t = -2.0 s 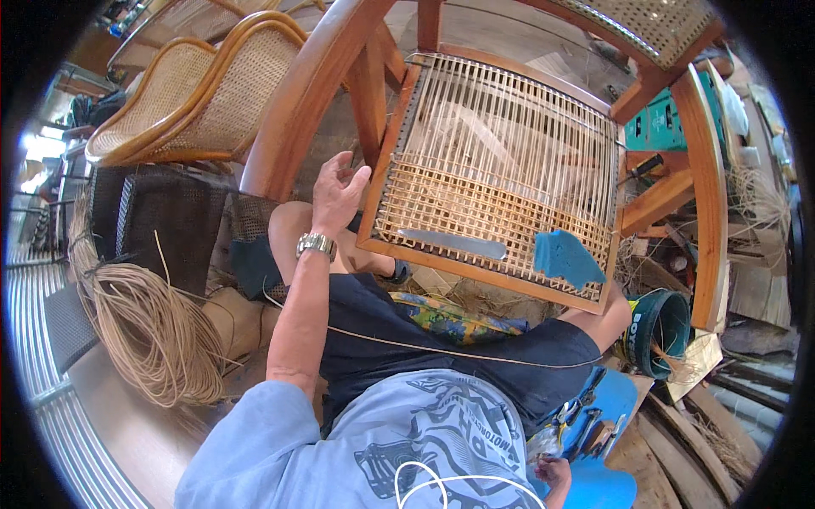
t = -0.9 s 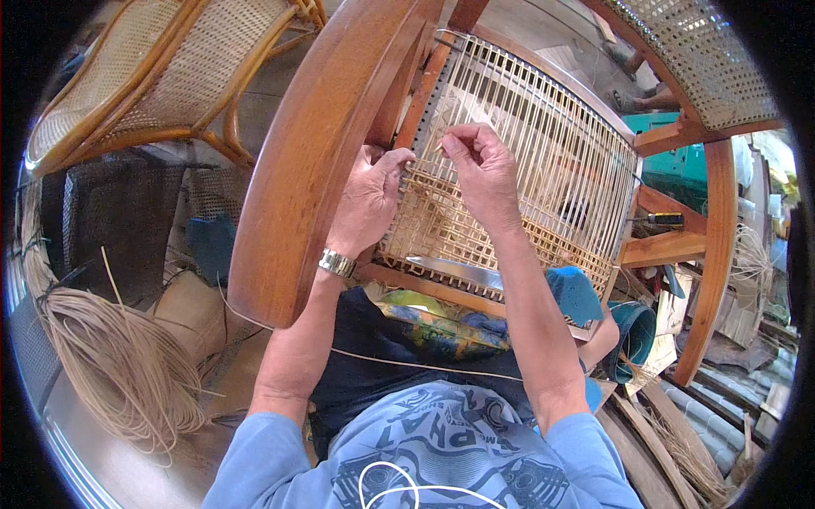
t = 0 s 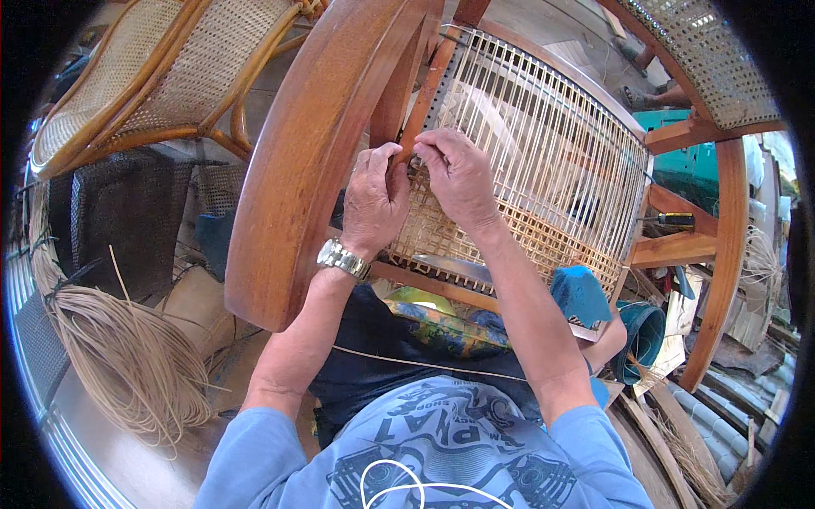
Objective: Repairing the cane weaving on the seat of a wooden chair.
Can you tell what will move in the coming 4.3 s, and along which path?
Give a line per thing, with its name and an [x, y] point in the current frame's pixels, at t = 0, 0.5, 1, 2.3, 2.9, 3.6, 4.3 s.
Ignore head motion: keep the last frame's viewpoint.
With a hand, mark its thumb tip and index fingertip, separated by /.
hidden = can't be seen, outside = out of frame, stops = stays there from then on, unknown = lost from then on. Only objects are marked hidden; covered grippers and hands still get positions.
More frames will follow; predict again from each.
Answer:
left hand: [398, 168]/[397, 148] [400, 169]/[401, 148] [399, 165]/[400, 148] [457, 121]/[420, 147] [472, 128]/[446, 147] [490, 239]/[499, 181] [504, 250]/[512, 192]
right hand: [421, 148]/[424, 142] [420, 157]/[416, 150] [418, 165]/[412, 156] [628, 267]/[627, 255] [630, 271]/[630, 255] [630, 278]/[631, 264] [636, 285]/[639, 291]

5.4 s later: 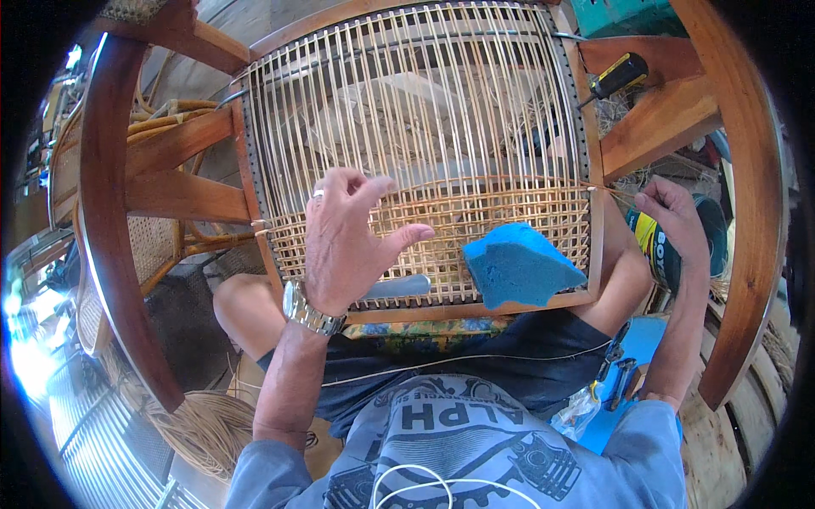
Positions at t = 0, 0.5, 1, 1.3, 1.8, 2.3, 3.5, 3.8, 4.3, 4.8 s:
blue sponge: [520, 266] [520, 266] [520, 266] [520, 266] [520, 266] [520, 266] [520, 266] [520, 266] [509, 230] [534, 174]
flat metal knife: [388, 288] [388, 288] [388, 288] [388, 288] [388, 288] [388, 288] [388, 288] [388, 288] [380, 282] [359, 281]
thin cane strand: [458, 179] [476, 182] [498, 184] [495, 182] [498, 182] [517, 178] [436, 173] stops
left hand: [424, 231]/[388, 184] [464, 236]/[435, 186] [477, 192]/[477, 177] [474, 193]/[473, 178] [496, 191]/[489, 178] [523, 183]/[516, 179] [345, 242]/[330, 212] [326, 299]/[321, 286] [324, 302]/[319, 300] [307, 308]/[304, 308]
right hand: [637, 199]/[647, 206] [636, 199]/[643, 206] [638, 188]/[643, 191] [639, 175]/[643, 179] [650, 175]/[654, 180] [644, 182]/[649, 188] [672, 237]/[676, 218] [468, 377]/[470, 330] [516, 278]/[502, 225] [559, 197]/[525, 178]

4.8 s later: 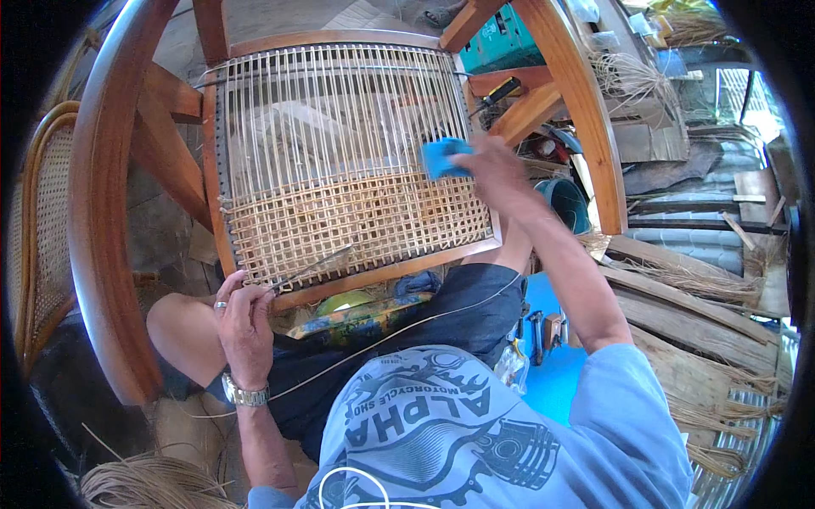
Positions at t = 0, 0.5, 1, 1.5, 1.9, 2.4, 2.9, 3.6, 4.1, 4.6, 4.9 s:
blue sponge: [446, 158] [477, 219] [551, 224] [542, 219] [537, 228] [548, 219] [591, 232] [297, 181] [476, 162] [473, 157] [491, 149]
flat metal knife: [306, 268] [280, 261] [229, 264] [243, 271] [254, 277] [269, 284] [272, 296] [241, 311] [248, 329] [249, 328] [260, 328]
left hand: [264, 295]/[262, 293] [249, 282]/[243, 274] [192, 276]/[183, 267] [203, 296]/[198, 288] [217, 290]/[218, 282] [234, 313]/[236, 310] [237, 324]/[240, 318] [195, 317]/[204, 313] [193, 330]/[196, 321] [197, 330]/[204, 323] [200, 331]/[205, 327]
right hand: [467, 168]/[442, 158] [507, 237]/[494, 202] [555, 229]/[558, 223] [549, 221]/[542, 220] [540, 220]/[535, 219] [544, 219]/[544, 218] [596, 231]/[588, 227] [315, 201]/[305, 161] [492, 177]/[478, 151] [488, 150]/[498, 143] [491, 154]/[506, 144]

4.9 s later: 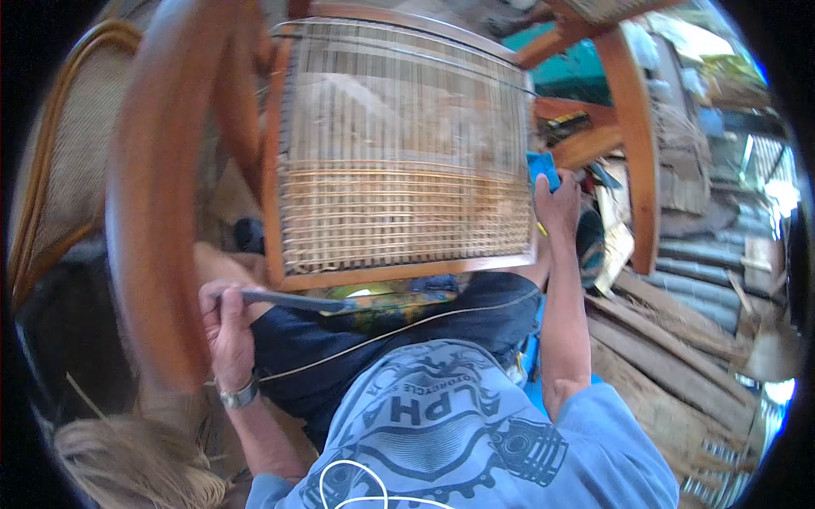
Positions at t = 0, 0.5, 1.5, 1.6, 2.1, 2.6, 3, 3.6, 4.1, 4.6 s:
blue sponge: [544, 171] [295, 166] [480, 133] [503, 126] [362, 51] [552, 65] [423, 58] [334, 26] [343, 28] [343, 28]
flat metal knife: [287, 300] [279, 300] [320, 326] [318, 316] [302, 319] [304, 313] [308, 312] [317, 312] [532, 231] [545, 144]
left hand: [227, 294]/[234, 291] [223, 296]/[229, 288] [248, 307]/[257, 304] [248, 300]/[256, 298] [237, 302]/[244, 301] [240, 298]/[246, 297] [243, 303]/[249, 299] [250, 291]/[259, 287] [492, 243]/[477, 207] [515, 263]/[502, 214]
right hand: [545, 176]/[558, 170] [329, 197]/[328, 171] [490, 156]/[495, 132] [499, 138]/[511, 118] [401, 45]/[372, 33] [522, 69]/[521, 65] [410, 35]/[405, 30] [355, 73]/[359, 28] [555, 249]/[550, 236] [561, 151]/[555, 147]

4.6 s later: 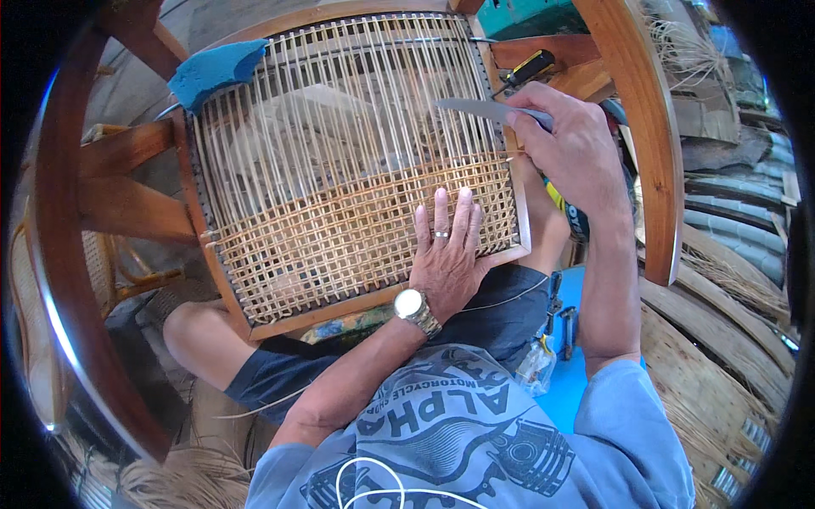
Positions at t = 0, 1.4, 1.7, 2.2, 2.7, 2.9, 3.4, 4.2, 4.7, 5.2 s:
flat metal knife: [494, 112] [526, 130] [533, 119] [520, 116] [421, 152] [395, 120] [364, 120] [266, 190] [260, 184] [273, 180]
left hand: [501, 261]/[475, 205] [500, 258]/[477, 204] [500, 256]/[475, 205] [501, 256]/[478, 205] [493, 250]/[479, 207] [491, 250]/[479, 207] stops
right hand: [518, 118]/[513, 111] [549, 131]/[547, 125] [552, 127]/[555, 120] [530, 112]/[529, 102] [443, 123]/[443, 115] [413, 111]/[417, 104] [369, 125]/[372, 121] [268, 172]/[272, 168] [258, 174]/[265, 173] [283, 173]/[288, 170]

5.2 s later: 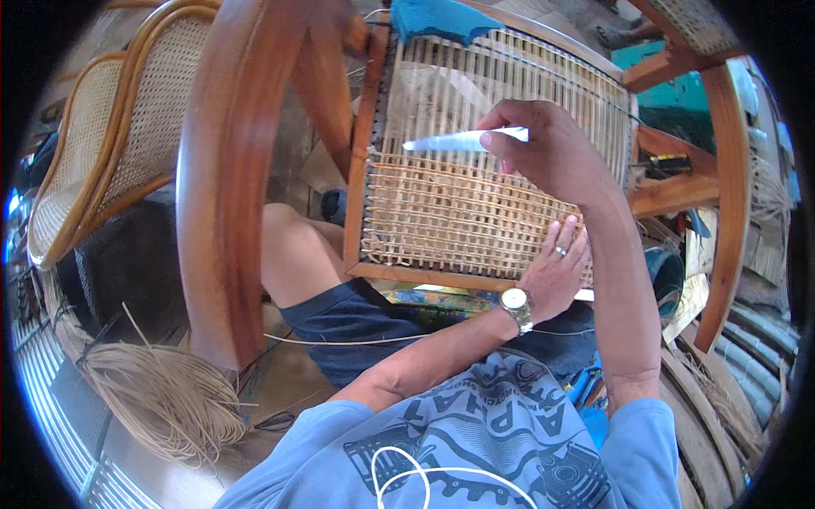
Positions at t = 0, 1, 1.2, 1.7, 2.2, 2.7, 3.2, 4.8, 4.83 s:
flat metal knife: [465, 140] [500, 227] stops
yellow-handled snips: hidden [565, 387] [565, 387] [565, 387] [565, 387] [565, 387] [562, 379] [636, 275] [634, 273]
thin cane strand: [490, 169] [514, 176] [513, 179] [525, 188] hidden hidden hidden hidden hidden
left hand: [580, 280]/[589, 244] [501, 172]/[499, 165] [500, 177]/[500, 170] [501, 176]/[501, 171] [615, 208]/[610, 198] [627, 210]/[629, 202] [656, 240]/[652, 235] [671, 234]/[668, 231] [671, 234]/[668, 231]
right hand: [499, 140]/[495, 140] [630, 228]/[634, 218] [626, 223]/[626, 219] [628, 222]/[629, 220] [692, 262]/[706, 254] [558, 398]/[575, 393] [535, 390]/[568, 378] [631, 271]/[621, 269] [631, 265]/[622, 264]

